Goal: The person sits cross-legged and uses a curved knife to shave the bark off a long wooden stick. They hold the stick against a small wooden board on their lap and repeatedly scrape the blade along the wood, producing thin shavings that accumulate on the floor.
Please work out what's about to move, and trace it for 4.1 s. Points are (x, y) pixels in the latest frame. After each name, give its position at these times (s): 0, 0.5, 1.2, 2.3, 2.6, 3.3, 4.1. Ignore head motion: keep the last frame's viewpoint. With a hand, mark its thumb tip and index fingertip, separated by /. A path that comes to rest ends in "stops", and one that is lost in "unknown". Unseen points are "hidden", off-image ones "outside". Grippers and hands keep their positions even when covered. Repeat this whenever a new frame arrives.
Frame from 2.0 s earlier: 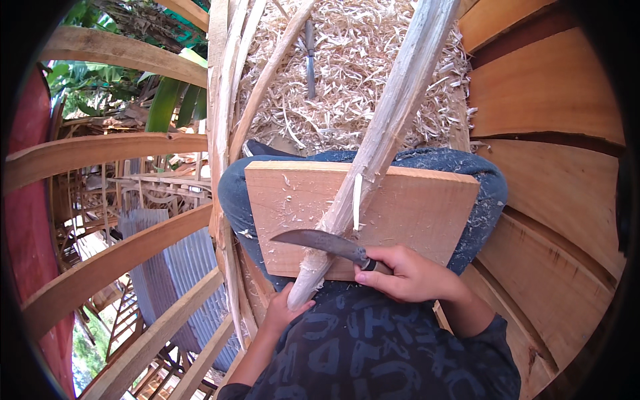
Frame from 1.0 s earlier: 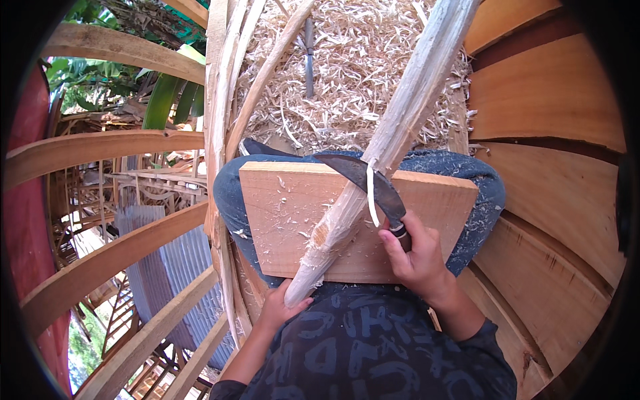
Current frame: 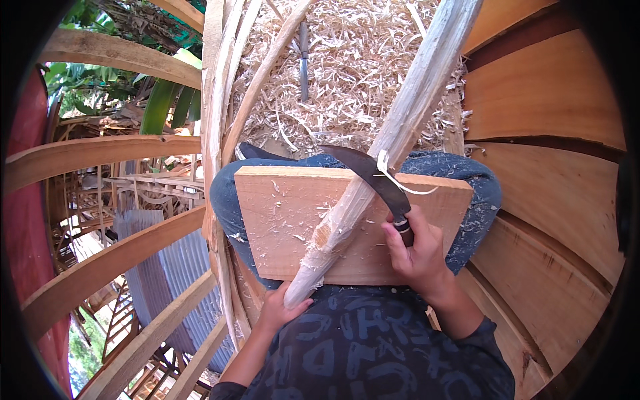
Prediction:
curved knife: (380, 181) (389, 167) (386, 172) (398, 166) (389, 167) (396, 157) (396, 162)
long wooden stick: (390, 146) (389, 145) (388, 144) (399, 134) (390, 132) (396, 126) (401, 124)
right hand: (383, 227)/(393, 220) (401, 226)/(400, 224) (388, 223)/(398, 211) (400, 224)/(397, 223) (390, 222)/(399, 212) (406, 217)/(401, 220) (395, 215)/(407, 201)

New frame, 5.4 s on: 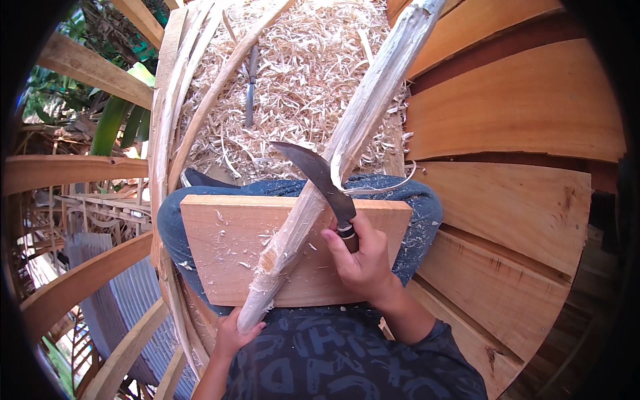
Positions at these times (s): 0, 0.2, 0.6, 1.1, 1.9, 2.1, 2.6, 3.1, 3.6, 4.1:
curved knife: (329, 183) (317, 202) (339, 179) (342, 174) (343, 164) (341, 160) (339, 155) (337, 157) (313, 194) (320, 194)
long wooden stick: (347, 145) (346, 144) (349, 144) (349, 138) (336, 118) (338, 115) (332, 106) (336, 108) (337, 115) (347, 114)
left hand: (266, 326)/(251, 311) (265, 325)/(251, 310) (266, 325)/(251, 310) (264, 324)/(250, 309) (262, 321)/(247, 306) (263, 321)/(247, 305) (262, 319)/(247, 303) (256, 321)/(241, 305) (251, 328)/(237, 314) (253, 325)/(237, 315)
right hand: (325, 235)/(335, 227) (328, 249)/(329, 250) (334, 233)/(341, 225) (340, 238)/(339, 235) (343, 224)/(341, 223) (336, 216)/(342, 210) (340, 211)/(335, 207) (335, 213)/(336, 208) (321, 245)/(324, 232) (322, 246)/(327, 235)

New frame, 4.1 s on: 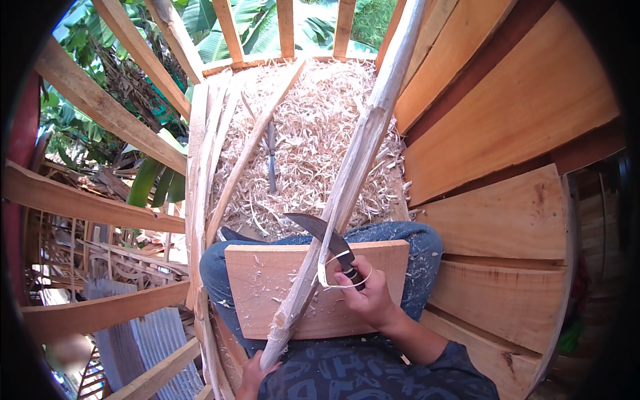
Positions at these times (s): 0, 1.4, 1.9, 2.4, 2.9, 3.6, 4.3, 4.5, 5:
curved knife: (332, 239) (341, 238) (346, 240) (353, 238) (354, 241) (355, 237) (361, 229) (360, 227) (369, 226)
long wooden stick: (353, 174) (374, 173) (377, 175) (385, 174) stops
right hand: (336, 278)/(340, 269) (347, 286)/(347, 287) (342, 280)/(350, 274) (351, 287)/(354, 283) (346, 278)/(355, 270) (347, 275)/(356, 268) (353, 270)/(359, 265) (358, 273)/(360, 271) (358, 268)/(362, 263)

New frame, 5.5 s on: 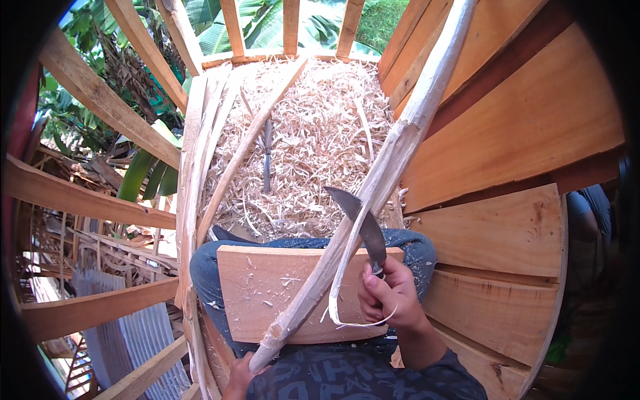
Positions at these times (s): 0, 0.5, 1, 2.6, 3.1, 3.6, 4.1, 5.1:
curved knife: (369, 227) (368, 227) (374, 221) (380, 209) (385, 199) (368, 215) (395, 193) (350, 244)
long wooden stick: (383, 177) (384, 176) (388, 177) (390, 174) (389, 173) (388, 173) (385, 172) (408, 165)
right hand: (366, 278)/(365, 278) (361, 272)/(363, 269) (358, 269)/(362, 268) (364, 255)/(369, 252) (374, 248)/(373, 249) (370, 265)/(365, 261) (404, 243)/(397, 251) (363, 276)/(366, 278)

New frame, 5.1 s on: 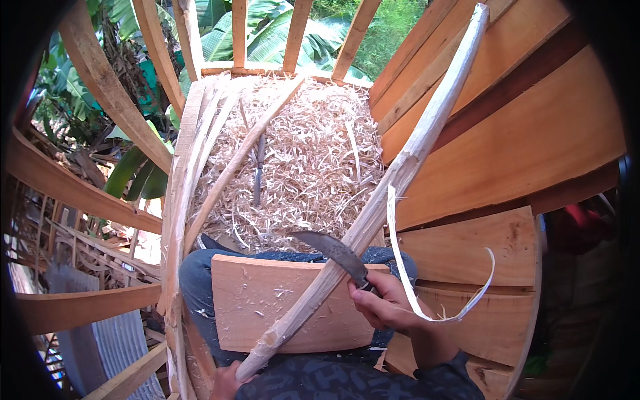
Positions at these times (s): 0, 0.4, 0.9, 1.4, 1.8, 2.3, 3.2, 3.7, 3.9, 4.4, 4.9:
curved knife: (345, 257) (333, 273) (403, 214) (398, 209) (387, 214) (408, 207) (419, 194) (430, 186) (354, 263) (360, 233) (490, 183)
long wooden stick: (392, 187) (402, 190) (415, 192) (409, 193) (411, 191) (405, 185) (384, 178) (387, 173) (379, 178) (375, 177) (371, 178)
long thin wood shaving: (417, 310) (417, 310) (417, 310) (417, 310) (417, 310) (417, 310) (417, 310) (417, 310) (417, 310) (417, 310) (448, 205)
right hand: (357, 286)/(359, 288) (368, 287)/(366, 296) (401, 256)/(395, 267) (394, 252)/(389, 256) (386, 255)/(382, 262) (392, 242)/(397, 241) (412, 232)/(406, 239) (425, 227)/(418, 233) (376, 285)/(376, 289) (388, 246)/(387, 254) (469, 196)/(458, 200)

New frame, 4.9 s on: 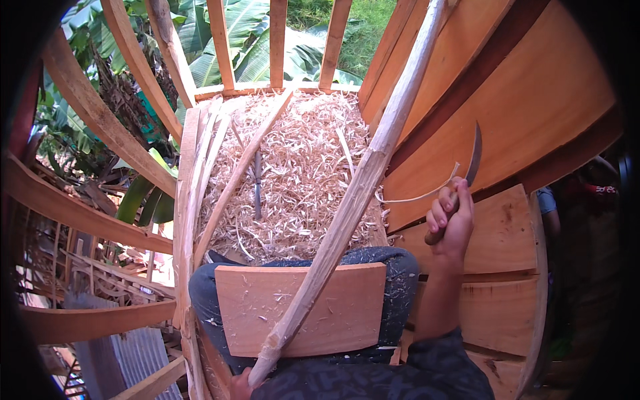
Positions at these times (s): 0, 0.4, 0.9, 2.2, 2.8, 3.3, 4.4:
curved knife: (472, 168) (412, 206) (373, 246) (313, 317) (319, 307) (315, 313) (309, 313)
long wooden stick: (365, 182) (347, 198) (321, 219) (322, 248) (320, 248) (319, 247) (298, 250)
right hand: (452, 185)/(441, 191) (391, 245)/(396, 244) (370, 266)/(369, 277) (316, 323)/(344, 319) (320, 313)/(349, 310) (316, 323)/(341, 320) (328, 326)/(327, 322)

